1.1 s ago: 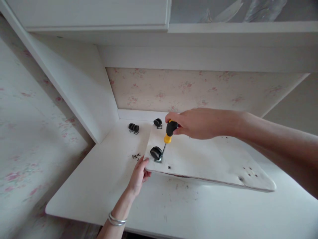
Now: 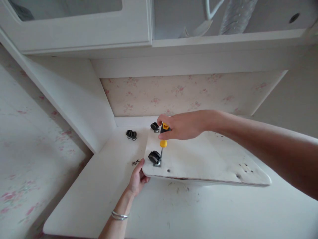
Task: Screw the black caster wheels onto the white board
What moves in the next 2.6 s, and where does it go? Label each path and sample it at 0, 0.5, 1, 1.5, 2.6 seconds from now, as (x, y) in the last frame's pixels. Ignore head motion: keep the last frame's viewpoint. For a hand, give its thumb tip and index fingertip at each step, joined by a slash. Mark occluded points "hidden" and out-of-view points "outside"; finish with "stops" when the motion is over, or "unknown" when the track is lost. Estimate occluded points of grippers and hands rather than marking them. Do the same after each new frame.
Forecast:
yellow and black screwdriver: (163, 141) (164, 142) (165, 145) (167, 145) (156, 147)
left hand: (145, 159)/(147, 168) (145, 160)/(146, 170) (144, 160)/(147, 169) (140, 161)/(144, 170) (141, 165)/(142, 171)
right hand: (160, 136)/(163, 129) (160, 136)/(165, 129) (159, 138)/(172, 133) (163, 133)/(179, 134) (156, 130)/(170, 136)

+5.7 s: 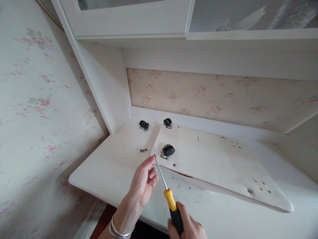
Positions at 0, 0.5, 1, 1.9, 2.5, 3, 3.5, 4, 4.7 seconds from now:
yellow and black screwdriver: hidden hidden hidden (181, 132) (164, 132) (161, 134) (159, 135) (153, 133) (155, 132)
small dark screw: (155, 155) (154, 155) (155, 151) (157, 142) (156, 151) (154, 152) (156, 154) (155, 155) hidden
left hand: (155, 157)/(154, 159) (156, 156)/(155, 160) (153, 158)/(155, 161) (144, 168)/(146, 173) (139, 168)/(143, 173) (139, 169)/(142, 174) (139, 168)/(143, 174) (143, 168)/(145, 170) (150, 159)/(150, 156)

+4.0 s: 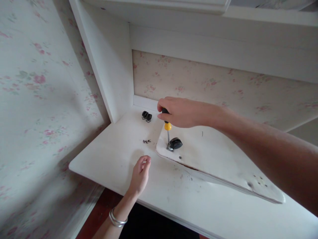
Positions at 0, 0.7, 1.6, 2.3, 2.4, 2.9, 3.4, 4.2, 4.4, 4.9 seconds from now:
left hand: (150, 159)/(151, 161) (157, 151)/(157, 147) (159, 140)/(158, 135) (177, 131)/(171, 128) (177, 131)/(171, 128) (177, 130)/(174, 127) (178, 128)/(172, 125) (179, 130)/(173, 125) (177, 129)/(175, 125) (178, 129)/(172, 126)
right hand: (162, 115)/(160, 113) (157, 114)/(166, 109) (162, 124)/(162, 116) (166, 125)/(165, 112) (164, 121)/(170, 115) (163, 116)/(177, 115) (164, 117)/(174, 114) (165, 114)/(177, 113) (169, 119)/(169, 113) (168, 119)/(169, 113)

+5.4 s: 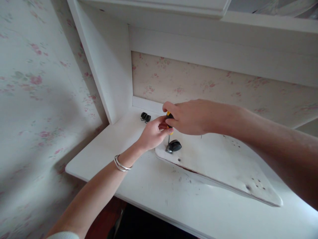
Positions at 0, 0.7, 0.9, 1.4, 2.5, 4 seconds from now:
left hand: (174, 130)/(172, 126) (160, 141)/(156, 149) (159, 141)/(156, 148) (158, 141)/(157, 148) (158, 141)/(157, 149) (159, 144)/(158, 148)

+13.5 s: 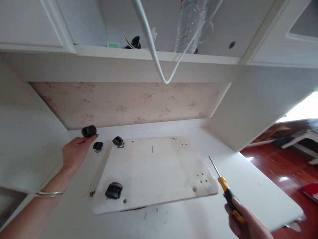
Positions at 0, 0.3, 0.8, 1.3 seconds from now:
yellow and black screwdriver: (225, 186) (224, 180) (218, 163) (209, 158)
black caster wheel: (89, 131) (156, 134) (188, 138) (188, 139)
left hand: (94, 135)/(91, 140) (159, 140)/(154, 144) (190, 142)/(186, 144) (186, 145)/(182, 144)
right hand: (229, 199)/(226, 199) (230, 192)/(226, 195) (224, 170)/(221, 175) (214, 164)/(213, 169)

